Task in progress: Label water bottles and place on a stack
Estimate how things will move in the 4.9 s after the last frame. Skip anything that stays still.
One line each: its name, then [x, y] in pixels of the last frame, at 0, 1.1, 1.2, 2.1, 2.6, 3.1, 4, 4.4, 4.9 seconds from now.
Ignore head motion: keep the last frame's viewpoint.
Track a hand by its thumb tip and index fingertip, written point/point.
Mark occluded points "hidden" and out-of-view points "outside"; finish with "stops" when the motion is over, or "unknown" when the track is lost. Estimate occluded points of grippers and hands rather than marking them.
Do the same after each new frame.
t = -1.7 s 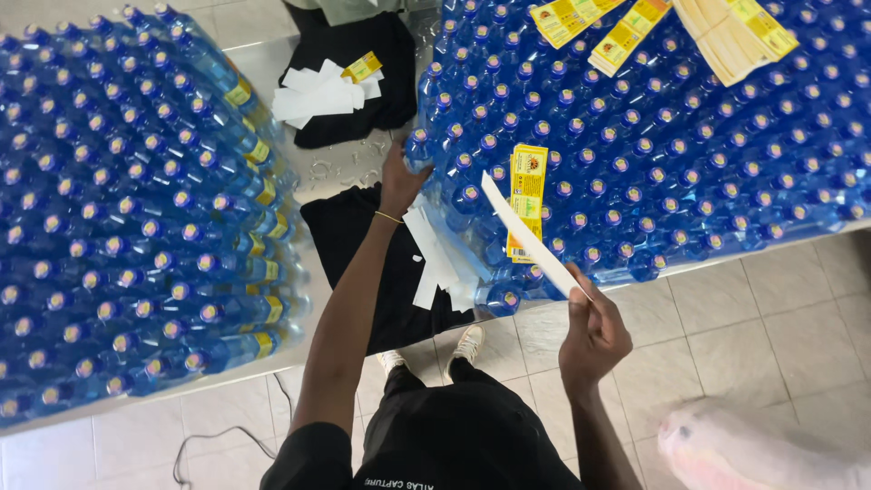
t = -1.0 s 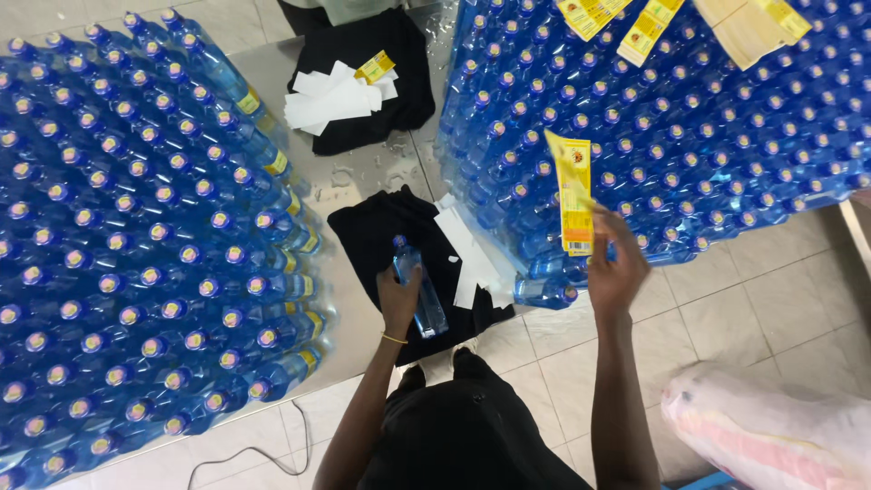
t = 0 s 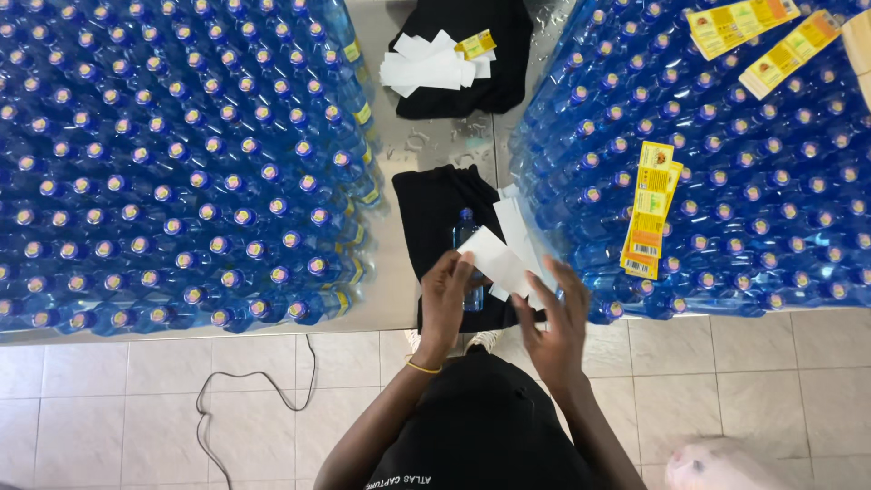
yellow bottle label: [501, 265] [515, 304] [527, 274] [498, 290] [505, 304] [591, 339] [460, 322] [482, 301] [469, 296]
white label backing strip: hidden [506, 286] [489, 271] [472, 297] [490, 301] [508, 210] [524, 253] stops
left hand: [468, 256]/[480, 257] [494, 287]/[497, 282] [471, 279]/[477, 276] [440, 297]/[460, 283] [499, 279]/[514, 284] [527, 212]/[501, 185] [457, 302]/[462, 299] [434, 327]/[429, 330] [452, 296]/[451, 304]
right hand: [515, 294]/[529, 275] [526, 283]/[521, 281] [543, 276]/[538, 273] [520, 288]/[518, 278] [518, 301]/[513, 288] [621, 367]/[619, 356] [519, 334]/[505, 316] [497, 303]/[502, 301] [487, 293]/[493, 296]

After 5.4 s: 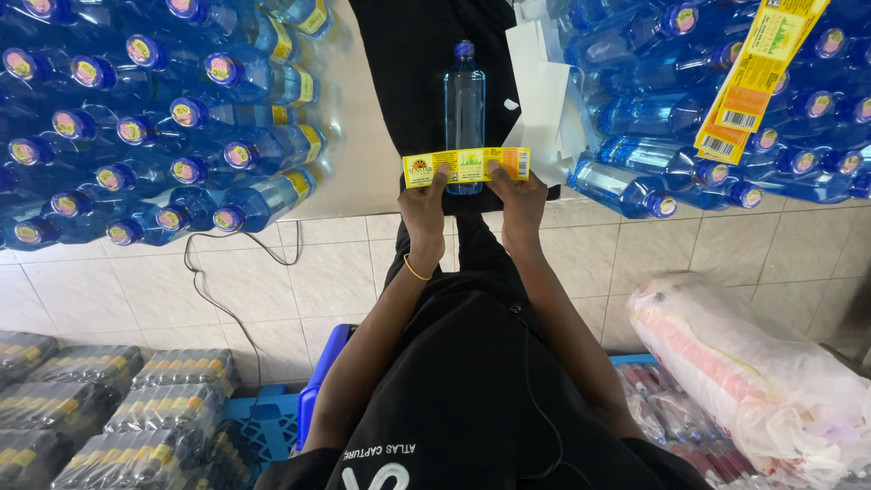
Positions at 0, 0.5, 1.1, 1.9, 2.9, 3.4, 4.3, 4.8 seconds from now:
blue water bottle: [464, 118] [464, 118] [464, 118] [415, 151] [501, 182] [360, 100] hidden hidden
yellow bottle label: [465, 167] [464, 167] [465, 164] [471, 174] [443, 221] [366, 152] hidden hidden
blue water bottle: hidden hidden hidden hidden hidden hidden [626, 47] [478, 95]
left hand: [449, 166]/[447, 180] [447, 165]/[446, 180] [453, 164]/[443, 176] [438, 141]/[383, 119] [480, 230]/[440, 172] [396, 160]/[333, 121] [627, 66]/[644, 2] [465, 49]/[416, 26]
right hand: [489, 158]/[497, 155] [486, 161]/[492, 161] [459, 180]/[500, 155] [458, 230]/[475, 187] [418, 256]/[423, 159] [335, 108]/[340, 54] [690, 118]/[736, 83] [718, 114]/[729, 99]

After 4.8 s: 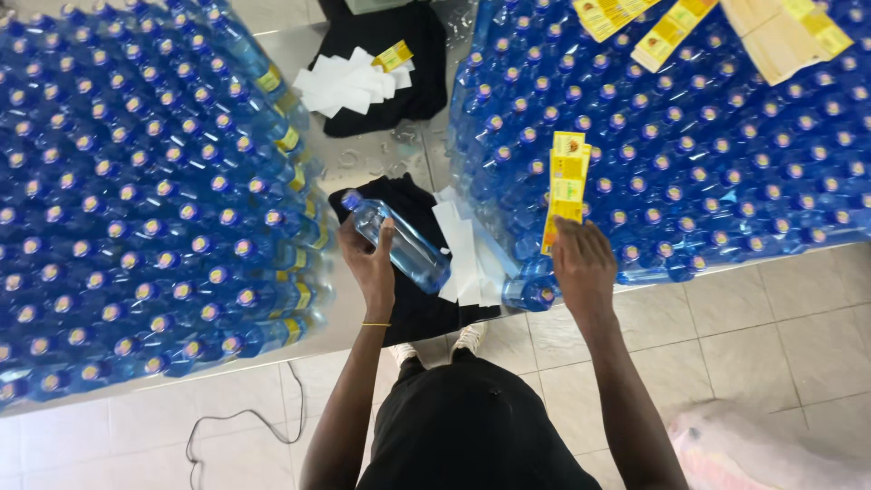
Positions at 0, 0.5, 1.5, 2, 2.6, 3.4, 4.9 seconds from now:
blue water bottle: [399, 244] [422, 289] [392, 276] stops
yellow bottle label: [566, 193] [518, 244] [401, 297] [401, 308] [426, 324] [399, 298] [410, 319]
left hand: [389, 221]/[361, 214] [435, 261]/[404, 247] [391, 307]/[390, 296] [395, 309]/[397, 298] [397, 301]/[401, 281] [375, 306]/[360, 284] [387, 305]/[394, 300]
right hand: [556, 234]/[555, 224] [592, 260]/[576, 257] [386, 312]/[391, 286] [397, 320]/[405, 292] [418, 310]/[428, 283] [413, 313]/[429, 273] [408, 308]/[409, 285]

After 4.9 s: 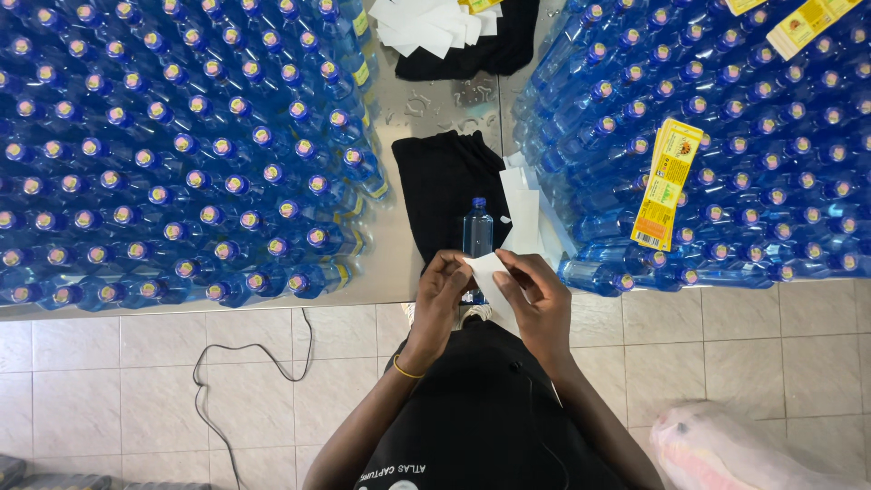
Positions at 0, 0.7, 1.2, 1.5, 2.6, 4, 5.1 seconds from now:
yellow bottle label: [493, 286] [483, 305] [516, 249] [517, 266] [485, 271] [452, 287] [493, 270]
left hand: [466, 268]/[472, 264] [488, 267]/[486, 249] [483, 282]/[473, 257] [480, 278]/[469, 254] [479, 272]/[481, 265] [446, 255]/[431, 228] [474, 260]/[485, 259]
right hand: [495, 274]/[499, 251] [505, 269]/[499, 277] [571, 235]/[574, 230] [483, 287]/[492, 256] [479, 290]/[484, 260] [541, 289]/[533, 275] [502, 270]/[495, 267]

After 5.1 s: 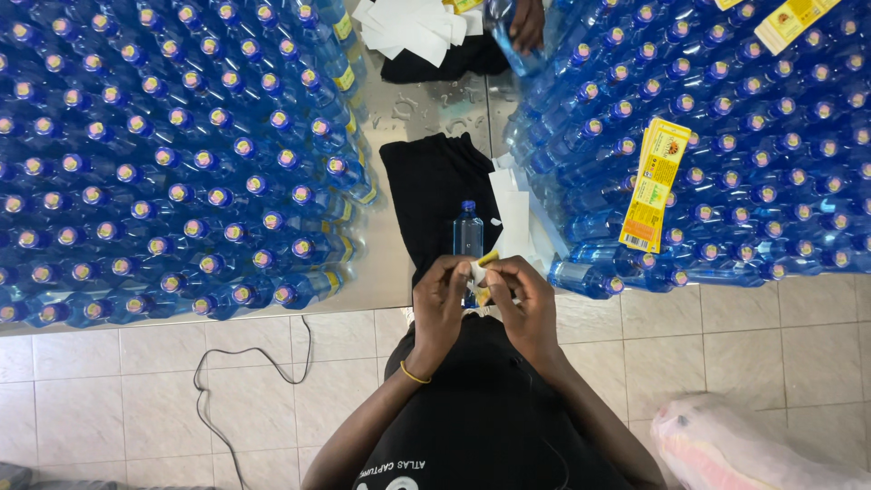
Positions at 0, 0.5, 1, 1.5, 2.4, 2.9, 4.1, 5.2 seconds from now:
yellow bottle label: [482, 275] [516, 247] [514, 249] [638, 304] [466, 249] [467, 273] [469, 287] [469, 286]
white label backing strip: [476, 272] [461, 232] [482, 225] [496, 198] [515, 185] stops
left hand: [463, 265]/[474, 264] [415, 240]/[439, 242] [482, 242]/[498, 257] [487, 185]/[480, 207] [445, 253]/[448, 241] [457, 275]/[453, 276] [460, 289]/[450, 291] [461, 286]/[452, 293]
right hand: [491, 275]/[484, 271] [548, 261]/[540, 260] [540, 263]/[534, 262] [699, 346]/[693, 335] [485, 294]/[464, 280] [493, 274]/[496, 275] [489, 290]/[495, 287] [490, 289]/[494, 288]

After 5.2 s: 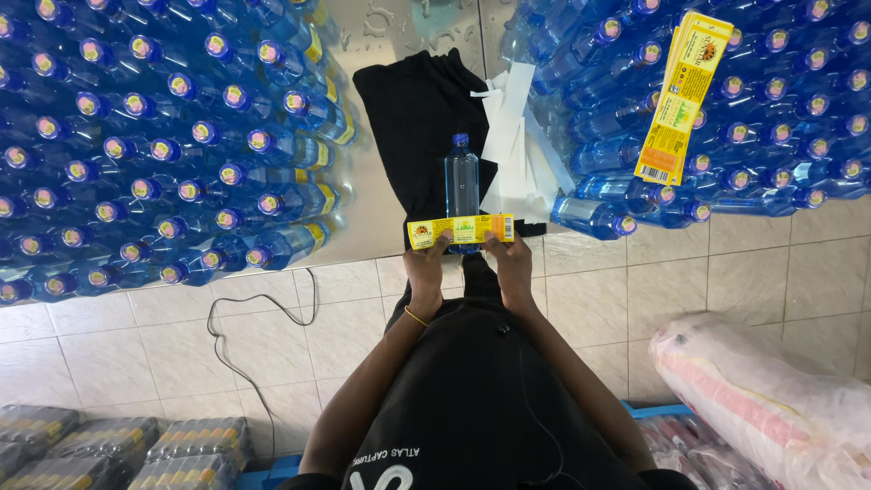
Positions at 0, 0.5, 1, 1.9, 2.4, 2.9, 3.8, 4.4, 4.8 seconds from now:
blue water bottle: [461, 191] [461, 191] [461, 191] [430, 211] [460, 220] [510, 214] [368, 208] hidden hidden
yellow bottle label: [461, 230] [462, 229] [458, 231] [479, 222] [491, 261] [428, 222] [374, 238] hidden hidden
left hand: [452, 232]/[444, 239] [453, 233]/[444, 242] [454, 234]/[443, 243] [452, 203]/[425, 179] [509, 250]/[463, 189] [460, 293]/[455, 261] [397, 242]/[342, 212] [554, 256]/[553, 199] [582, 231]/[574, 189]
right hand: [484, 232]/[489, 230] [484, 233]/[489, 230] [477, 232]/[486, 228] [478, 265]/[537, 221] [459, 271]/[478, 211] [454, 250]/[469, 194] [350, 210]/[358, 162] [589, 197]/[593, 171] [640, 169]/[644, 159]

